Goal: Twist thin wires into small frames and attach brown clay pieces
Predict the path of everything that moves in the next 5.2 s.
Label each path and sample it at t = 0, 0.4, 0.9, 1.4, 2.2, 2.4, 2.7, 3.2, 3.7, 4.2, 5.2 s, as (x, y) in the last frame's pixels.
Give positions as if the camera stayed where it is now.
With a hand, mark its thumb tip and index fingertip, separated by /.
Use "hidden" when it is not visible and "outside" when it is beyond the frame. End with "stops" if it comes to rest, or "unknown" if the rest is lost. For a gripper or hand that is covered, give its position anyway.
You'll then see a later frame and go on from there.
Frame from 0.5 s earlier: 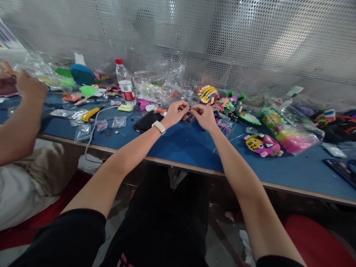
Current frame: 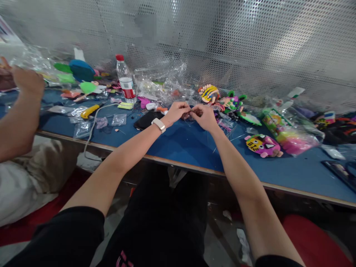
left hand: (193, 106)/(189, 112) (193, 105)/(189, 111) (191, 109)/(193, 109) (192, 109)/(192, 111) (191, 109)/(192, 111) (191, 108)/(191, 111) (191, 110)/(192, 109) stops
right hand: (188, 112)/(191, 114) (188, 110)/(191, 112) (190, 110)/(192, 111) (191, 111)/(193, 112) (194, 110)/(192, 113) (195, 110)/(192, 112) (195, 111)/(193, 111) (193, 113)/(190, 115) stops

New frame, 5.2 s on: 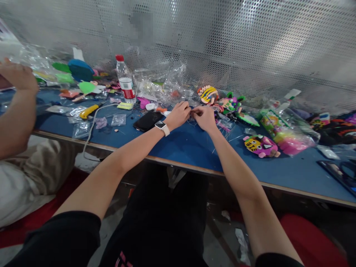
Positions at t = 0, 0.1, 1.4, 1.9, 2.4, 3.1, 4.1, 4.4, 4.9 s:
small wire frame: (192, 118) (192, 118) (197, 123) (195, 119) (187, 106) (190, 113) (187, 121) (184, 123) (182, 124)
dark blue pliers: (198, 122) (198, 122) (198, 122) (198, 122) (198, 122) hidden (199, 116) (202, 98) (238, 88)
left hand: (189, 113)/(190, 114) (189, 112)/(190, 115) (195, 113)/(193, 117) (192, 111)/(188, 115) (181, 101)/(180, 106) (190, 106)/(187, 109) (186, 117)/(179, 120) (185, 115)/(180, 118) (201, 140)/(204, 142)

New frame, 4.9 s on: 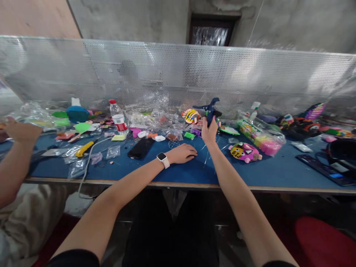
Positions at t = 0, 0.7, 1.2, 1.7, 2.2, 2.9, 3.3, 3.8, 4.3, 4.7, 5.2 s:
dark blue pliers: (211, 111) (213, 110) (202, 113) (188, 130) (185, 133) (187, 123) (186, 126) (178, 133) stops
thin wire strand: hidden (197, 160) (190, 172) (191, 174) (182, 153) (171, 128) (173, 131) hidden hidden hidden hidden
left hand: (194, 157)/(197, 158) (191, 167)/(192, 161) (176, 184)/(182, 181) (177, 183)/(180, 183) (176, 181)/(176, 185) (174, 125)/(172, 128) (172, 132)/(172, 132) (172, 133)/(173, 128) (174, 135)/(175, 131) stops
right hand: (204, 117)/(202, 119) (206, 113)/(202, 110) (196, 116)/(196, 111) (186, 135)/(185, 132) (179, 135)/(185, 142) (186, 127)/(188, 132) (186, 129)/(190, 135) (180, 135)/(182, 141) stops

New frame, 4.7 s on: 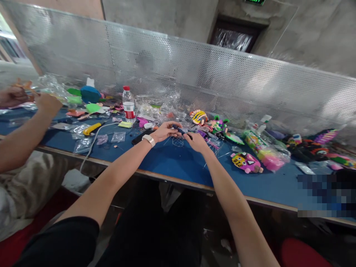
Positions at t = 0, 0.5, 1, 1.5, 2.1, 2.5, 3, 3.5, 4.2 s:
thin wire strand: hidden hidden hidden hidden hidden hidden hidden (174, 120) (180, 125)
left hand: (179, 131)/(181, 126) (180, 132)/(181, 128) (176, 129)/(180, 124) (180, 130)/(180, 128) (180, 127)/(178, 126) (178, 130)/(178, 130) (179, 131)/(177, 131) (175, 117)/(175, 120) (179, 126)/(177, 126)
right hand: (183, 134)/(184, 139) (184, 134)/(185, 140) (183, 133)/(185, 140) (183, 132)/(188, 142) (183, 132)/(189, 143) (183, 134)/(189, 144) (183, 135)/(191, 144) (184, 133)/(185, 138) (181, 127)/(180, 127)

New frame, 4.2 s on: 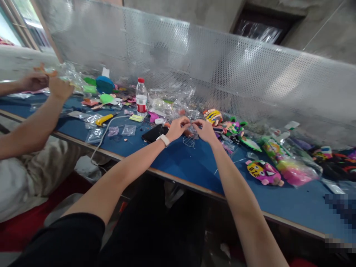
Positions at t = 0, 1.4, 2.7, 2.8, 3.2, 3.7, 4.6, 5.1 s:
small wire frame: (189, 142) (189, 142) (189, 142) (189, 142) (189, 142) (189, 143) (190, 124) (191, 126)
thin wire strand: (191, 123) (191, 126) (184, 120) (184, 120) (191, 127) (197, 130) (197, 131) (198, 128)
right hand: (193, 125)/(191, 125) (193, 125)/(192, 127) (161, 129)/(157, 129) (182, 121)/(180, 120) (190, 126)/(190, 127) (200, 129)/(197, 130) (199, 132)/(196, 133) (201, 128)/(198, 129)

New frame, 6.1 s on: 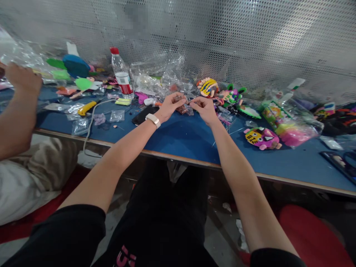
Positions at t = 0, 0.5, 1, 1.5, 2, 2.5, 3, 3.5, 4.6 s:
small wire frame: (187, 102) (189, 102) (184, 99) (185, 99) (185, 96) (183, 96) (183, 96) (185, 101) (185, 100)
left hand: (189, 99)/(185, 99) (190, 101)/(185, 101) (183, 94)/(180, 97) (186, 96)/(182, 98) (185, 96)/(183, 99) (187, 99)/(185, 99) (186, 98)/(183, 100) (187, 100)/(184, 101) (186, 97)/(182, 97)

